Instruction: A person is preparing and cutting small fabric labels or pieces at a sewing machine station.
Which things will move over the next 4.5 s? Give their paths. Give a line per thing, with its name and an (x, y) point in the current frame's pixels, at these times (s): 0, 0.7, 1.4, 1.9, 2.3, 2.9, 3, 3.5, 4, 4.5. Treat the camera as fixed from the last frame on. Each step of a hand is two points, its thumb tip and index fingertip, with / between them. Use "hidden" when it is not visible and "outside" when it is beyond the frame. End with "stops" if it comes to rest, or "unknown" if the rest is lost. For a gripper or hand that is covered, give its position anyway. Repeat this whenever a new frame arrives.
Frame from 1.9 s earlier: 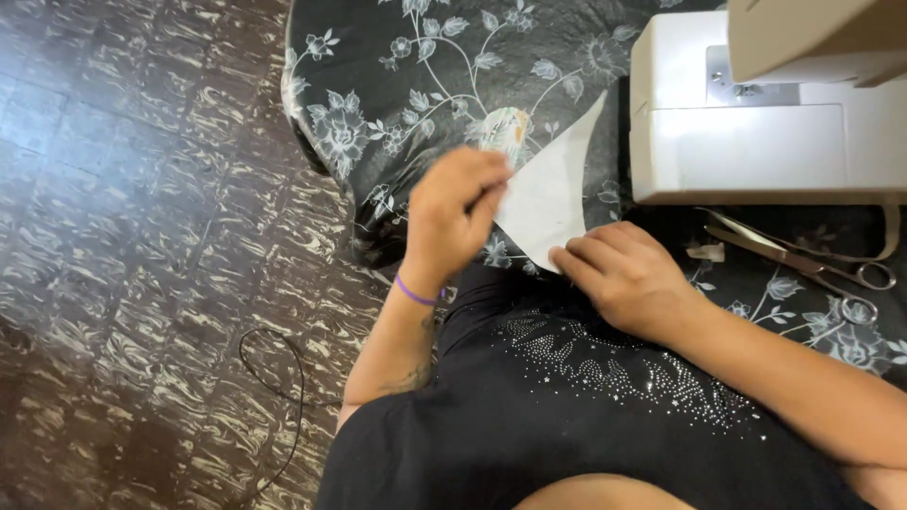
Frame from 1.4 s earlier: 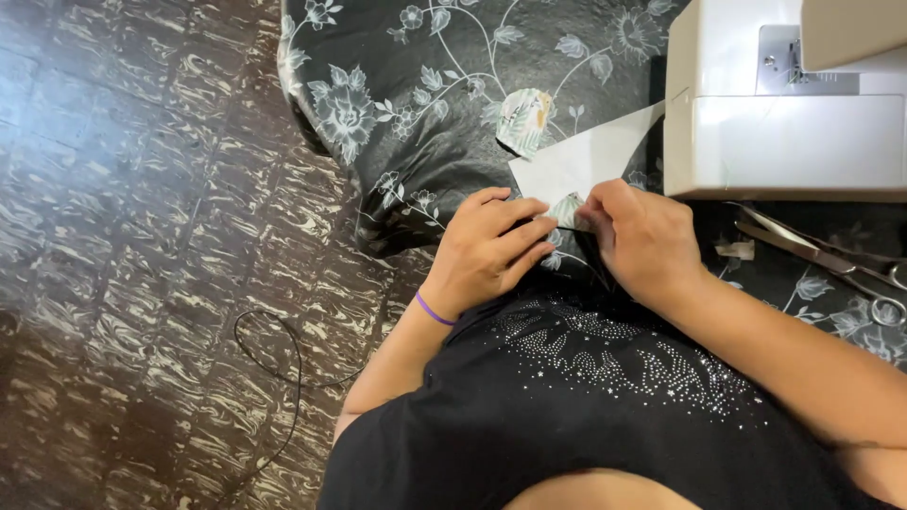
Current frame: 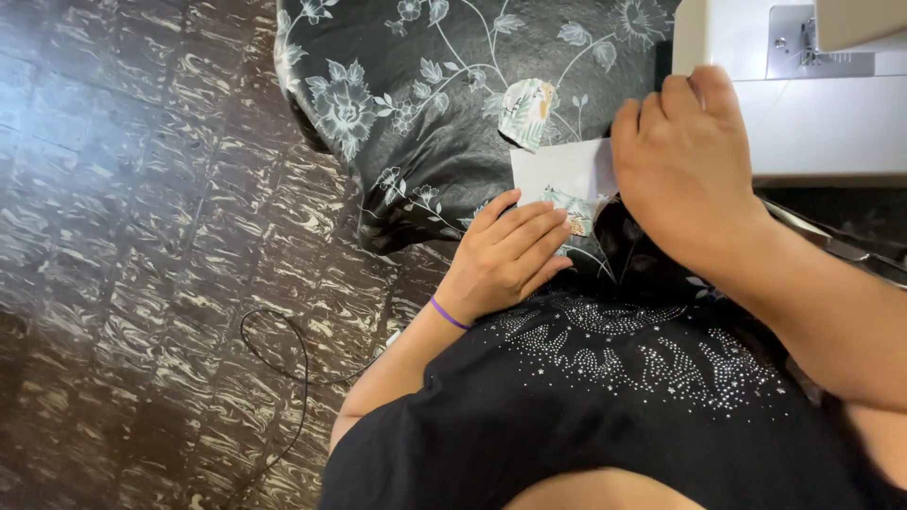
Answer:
large printed fabric piece with white back: (564, 184) (550, 188) (555, 187) (562, 189) (575, 192) (568, 254) (572, 263) (574, 224) (602, 221) (650, 231)
metal scissors: (829, 241) (829, 241) (829, 241) (829, 241) (829, 241) (829, 241) (829, 241) (829, 241) (829, 241) (849, 262)
left hand: (573, 257)/(571, 227) (571, 260)/(569, 236) (570, 261)/(569, 222) (576, 250)/(585, 225) (576, 223)/(570, 187) (570, 236)/(558, 219) (571, 221)/(551, 194) (567, 190)/(556, 151) (613, 175)/(587, 187) (667, 188)/(632, 211)
right hand: (648, 135)/(649, 150) (588, 207)/(597, 206) (567, 247)/(584, 222) (600, 239)/(604, 205) (598, 232)/(603, 192) (630, 261)/(688, 177) (631, 292)/(672, 186) (618, 239)/(624, 206) (890, 292)/(871, 252) (893, 332)/(889, 284)

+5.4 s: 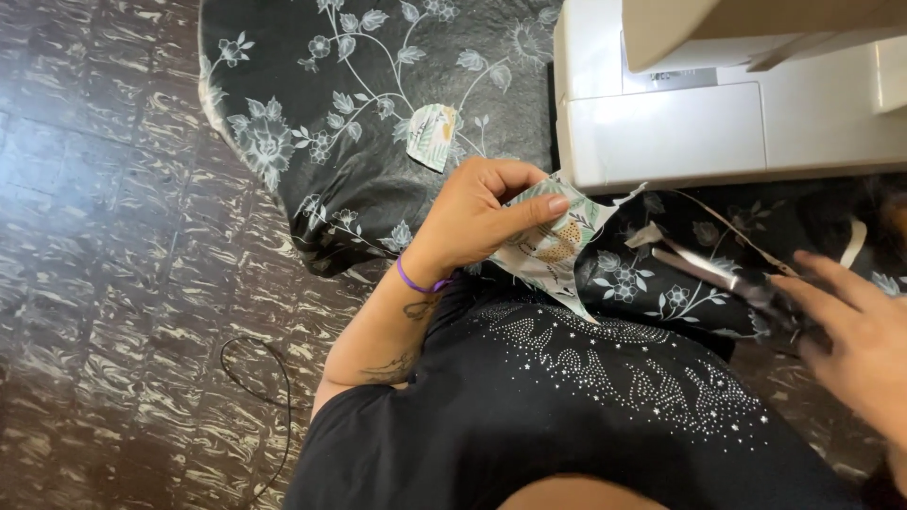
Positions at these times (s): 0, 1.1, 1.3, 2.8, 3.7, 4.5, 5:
large printed fabric piece with white back: (553, 241) (564, 269) (563, 272) (490, 201) (478, 202) (462, 185) (473, 173)
metal scissors: (730, 280) (644, 294) (643, 291) (662, 258) (674, 241) stops
left hand: (566, 203)/(556, 218) (585, 243)/(582, 254) (582, 243)/(584, 250) (457, 148)/(495, 139) (428, 216)/(449, 211) (442, 239)/(444, 244) (455, 230)/(449, 229)
right hand: (817, 327)/(784, 276) (643, 339)/(652, 326) (641, 332)/(658, 329) (694, 319)/(736, 306) (714, 300)/(724, 288) (491, 272)/(498, 204) (490, 223)/(503, 227)

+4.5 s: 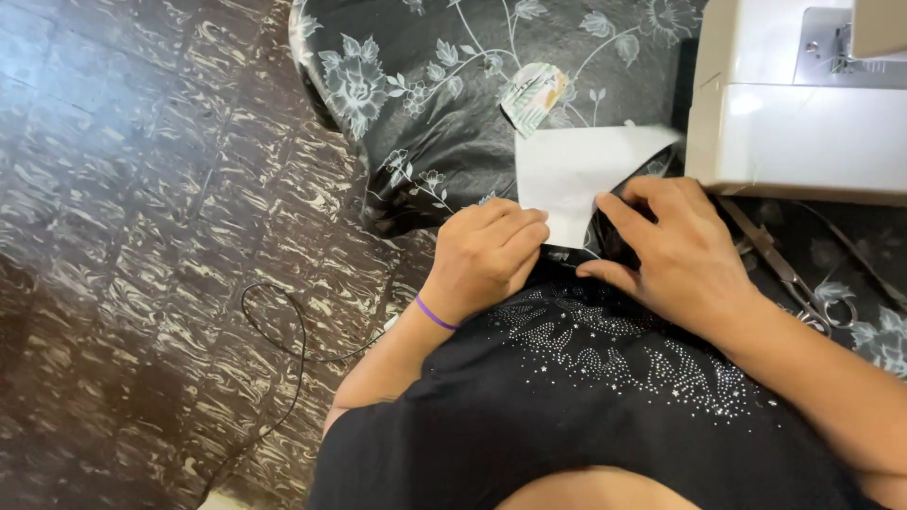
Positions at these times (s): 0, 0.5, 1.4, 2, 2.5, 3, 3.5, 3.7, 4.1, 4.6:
large printed fabric piece with white back: (570, 173) (580, 161) (578, 159) (578, 163) (578, 165) (577, 170) (578, 178) (577, 181) (576, 196) (569, 195)
left hand: (540, 228)/(541, 234) (554, 220)/(545, 218) (544, 209)/(557, 212) (557, 224)/(559, 210) (555, 210)/(547, 189) (552, 214)/(544, 184) (557, 214)/(544, 206) (559, 210)/(547, 209) (554, 213)/(547, 206) (550, 207)/(543, 193)
right hand: (579, 270)/(603, 198) (586, 217)/(596, 223) (587, 214)/(581, 206) (587, 220)/(593, 216) (588, 206)/(594, 198) (587, 209)/(598, 189) (590, 211)/(597, 209) (588, 211)/(599, 208) (600, 207)/(602, 205) (593, 187)/(597, 189)

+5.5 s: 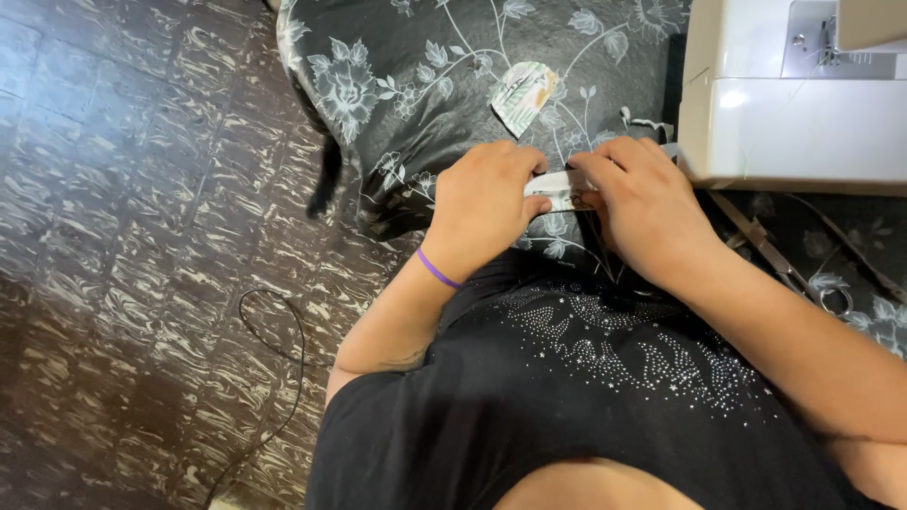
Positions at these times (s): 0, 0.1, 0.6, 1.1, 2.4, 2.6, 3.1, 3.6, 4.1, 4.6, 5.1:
large printed fabric piece with white back: (558, 190) (559, 191) (556, 191) (559, 187) (555, 175) (557, 172) (560, 170) (557, 173) stops
left hand: (545, 206)/(536, 175) (546, 207)/(538, 179) (532, 190)/(538, 198) (538, 188)/(531, 187) (535, 203)/(524, 201) (532, 193)/(520, 196) (536, 191)/(538, 198) (530, 201)/(515, 209) (526, 202)/(525, 173) (528, 191)/(522, 182) (524, 183)/(524, 190)
right hand: (587, 185)/(577, 168) (586, 182)/(581, 174) (579, 205)/(577, 200) (586, 186)/(589, 189) (585, 202)/(593, 208) (589, 188)/(603, 200) (586, 209)/(571, 197) (609, 217)/(610, 207) (584, 193)/(589, 188) (585, 185)/(589, 187) (595, 194)/(590, 195)

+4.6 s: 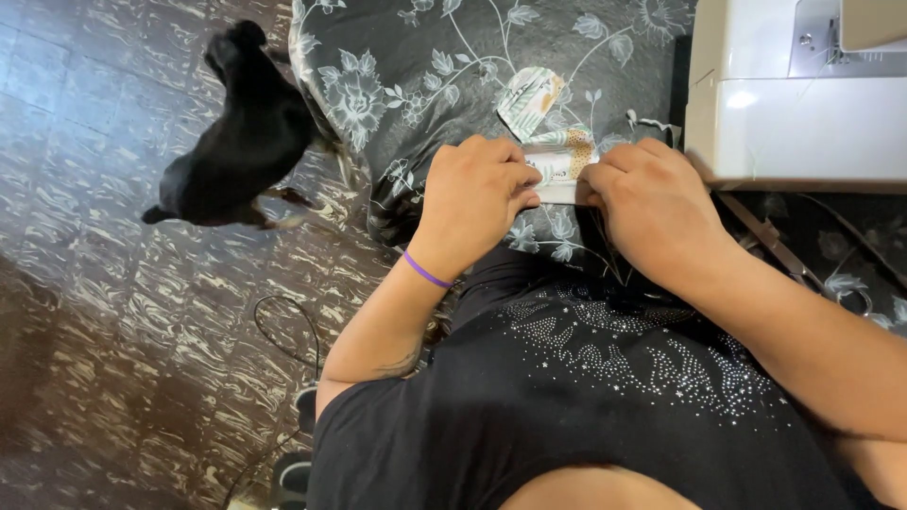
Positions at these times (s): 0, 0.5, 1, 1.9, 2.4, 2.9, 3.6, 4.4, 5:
large printed fabric piece with white back: (561, 170) (559, 175) (565, 195) (569, 186) (571, 190) (567, 186) (565, 193) (577, 202) (565, 210)
left hand: (535, 196)/(528, 187) (530, 189)/(530, 195) (520, 212)/(542, 214) (549, 193)/(516, 202) (547, 194)/(517, 203) (546, 191)/(514, 204) (543, 203)/(513, 198) (545, 203)/(547, 207) (544, 234)/(540, 212)
right hand: (592, 188)/(596, 190) (601, 198)/(597, 199) (608, 218)/(593, 211) (600, 191)/(623, 207) (598, 197)/(608, 198) (601, 197)/(595, 193) (596, 216)/(577, 213) (595, 202)/(605, 156) (588, 218)/(592, 212)

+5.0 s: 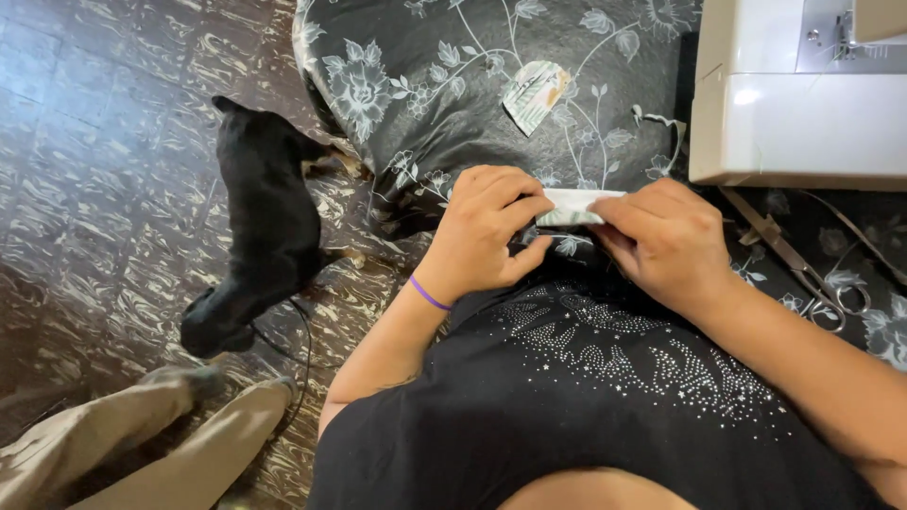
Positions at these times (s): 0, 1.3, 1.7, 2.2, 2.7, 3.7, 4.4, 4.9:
large printed fabric piece with white back: (572, 207) (569, 188) (573, 191) (569, 198) (577, 203) (619, 237) (740, 265) (880, 137)
left hand: (551, 231)/(547, 208) (554, 202)/(552, 169) (563, 192)/(566, 175) (551, 190)/(557, 193) (561, 201)/(548, 201) (591, 238)/(601, 236) (712, 258)/(732, 236) (844, 151)/(856, 139)
right hand: (595, 216)/(598, 209) (586, 197)/(587, 154) (588, 194)/(586, 173) (598, 192)/(585, 202) (602, 213)/(600, 211) (642, 240)/(643, 233) (751, 276)/(750, 267) outside

